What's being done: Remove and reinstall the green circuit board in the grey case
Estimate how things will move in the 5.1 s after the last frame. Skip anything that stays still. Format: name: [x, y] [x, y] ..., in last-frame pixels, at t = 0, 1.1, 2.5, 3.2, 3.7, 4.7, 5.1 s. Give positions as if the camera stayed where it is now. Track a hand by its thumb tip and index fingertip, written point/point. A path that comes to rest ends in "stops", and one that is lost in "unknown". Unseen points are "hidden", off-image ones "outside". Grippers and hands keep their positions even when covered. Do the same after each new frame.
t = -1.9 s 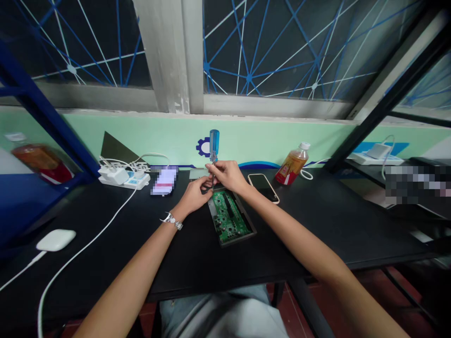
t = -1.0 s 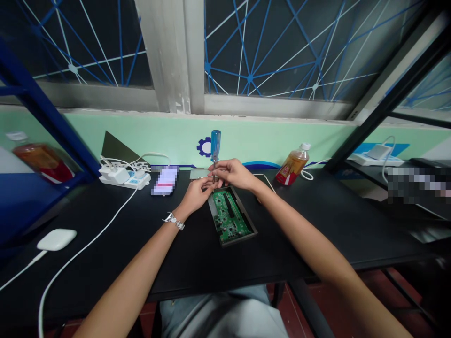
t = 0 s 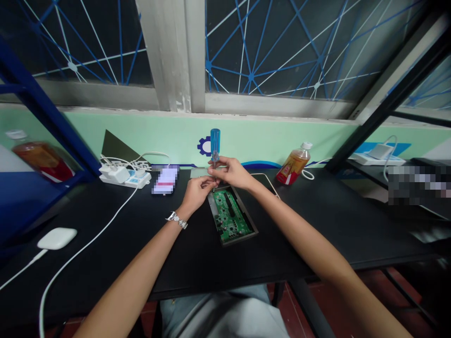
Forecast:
blue-handled screwdriver: [214, 157] [218, 158] [215, 158] [216, 159] [219, 159] [238, 144] [257, 145]
left hand: [218, 183]/[218, 184] [220, 183]/[216, 184] [218, 183]/[219, 181] [210, 189]/[213, 191] [218, 185]/[220, 186] [203, 197]/[203, 194] [243, 205]/[246, 194]
right hand: [210, 173]/[209, 167] [209, 169]/[216, 170] [215, 161]/[210, 162] [212, 161]/[224, 163] [212, 161]/[212, 161] [239, 137]/[231, 141] [264, 130]/[253, 140]

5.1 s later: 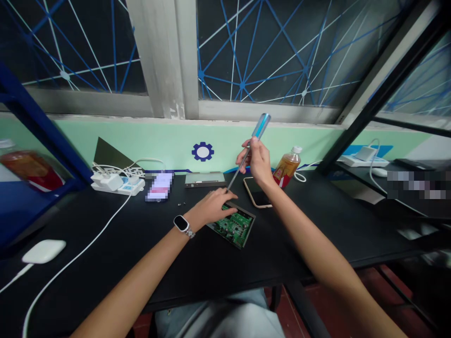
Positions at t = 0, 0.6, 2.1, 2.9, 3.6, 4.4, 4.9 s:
blue-handled screwdriver: [249, 150] [257, 179] [248, 183] [247, 183] [205, 156] [203, 164] [205, 165]
green circuit board in grey tray: [232, 224] [208, 225] stops
left hand: [238, 209]/[240, 198] [205, 208]/[206, 196] [206, 201]/[208, 198] [205, 200]/[207, 199] [206, 192]/[206, 192] [206, 194]/[205, 192] [208, 189]/[208, 190]
right hand: [255, 136]/[245, 146] [268, 163]/[258, 172] [241, 180]/[248, 181] [239, 183]/[245, 183] [199, 163]/[203, 163] [198, 172]/[204, 172] [197, 176]/[205, 175]

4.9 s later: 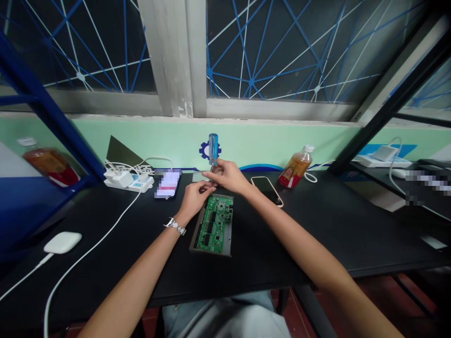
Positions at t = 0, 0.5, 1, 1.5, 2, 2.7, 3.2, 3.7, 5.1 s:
right hand: [205, 175]/[213, 174] [211, 176]/[209, 177] [209, 175]/[215, 176] [209, 175]/[206, 172] [209, 175]/[212, 176] [208, 176]/[207, 174] [209, 174]/[214, 175] [211, 166]/[207, 167] [208, 165]/[221, 172]

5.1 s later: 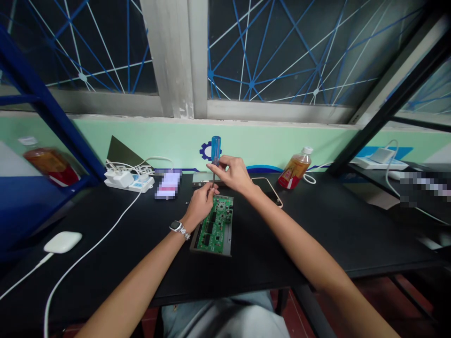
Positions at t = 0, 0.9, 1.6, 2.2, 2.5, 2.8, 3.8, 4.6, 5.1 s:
blue-handled screwdriver: [215, 165] [235, 162] [248, 184] [251, 183] [251, 183] [251, 182] [219, 163] stops
left hand: [214, 190]/[218, 189] [184, 203]/[185, 204] [204, 189]/[201, 192] [211, 189]/[210, 196] [210, 190]/[209, 196] [211, 190]/[208, 196] [209, 195]/[208, 198] [210, 194]/[210, 195] [221, 188]/[217, 189]
right hand: [209, 166]/[222, 173] [237, 154]/[233, 160] [243, 181]/[250, 183] [247, 179]/[254, 183] [246, 180]/[254, 182] [247, 180]/[254, 182] [216, 168]/[218, 175] [213, 172]/[216, 177] [210, 174]/[218, 179]

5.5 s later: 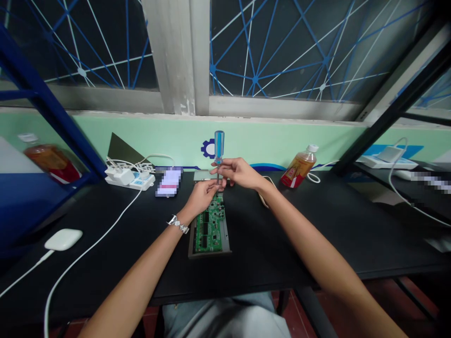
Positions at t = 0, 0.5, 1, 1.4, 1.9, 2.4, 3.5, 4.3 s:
right hand: [217, 172]/[213, 171] [215, 172]/[222, 173] [212, 173]/[216, 169] [216, 174]/[216, 176] [214, 171]/[221, 173] [216, 171]/[216, 174] [215, 164]/[228, 168] [216, 164]/[229, 171]

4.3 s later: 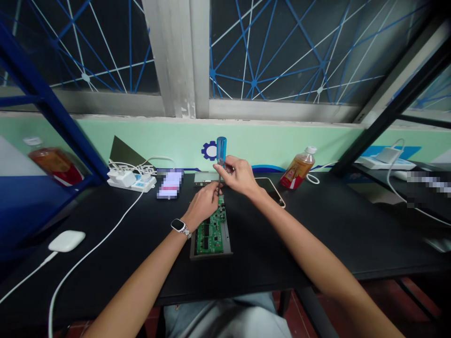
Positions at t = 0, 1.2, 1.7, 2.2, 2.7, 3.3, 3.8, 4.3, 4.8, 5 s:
blue-handled screwdriver: [221, 166] [246, 219] [246, 219] [246, 219] [246, 219] [246, 219] [246, 219] [246, 219] [246, 219] [251, 223]
green circuit board in grey tray: [211, 228] [216, 217] [216, 213] [207, 201] [205, 205] [201, 202] hidden hidden hidden hidden
grey metal case cover: [207, 178] [207, 178] [209, 176] [235, 149] [221, 193] [217, 196] [221, 181] [213, 194] stops
left hand: [216, 193]/[223, 192] [203, 208]/[196, 213] [204, 203]/[200, 207] [197, 188]/[194, 183] [204, 188]/[199, 181] [206, 190]/[202, 180] [190, 203]/[191, 199] [185, 193]/[186, 194] [198, 188]/[196, 188] [200, 190]/[198, 190]
right hand: [216, 166]/[229, 173] [237, 205]/[252, 211] [221, 185]/[217, 182] [250, 150]/[246, 157] [236, 185]/[232, 197] [225, 197]/[223, 189] [236, 196]/[229, 179] [234, 204]/[220, 192] [228, 208]/[219, 194] [235, 197]/[239, 192]

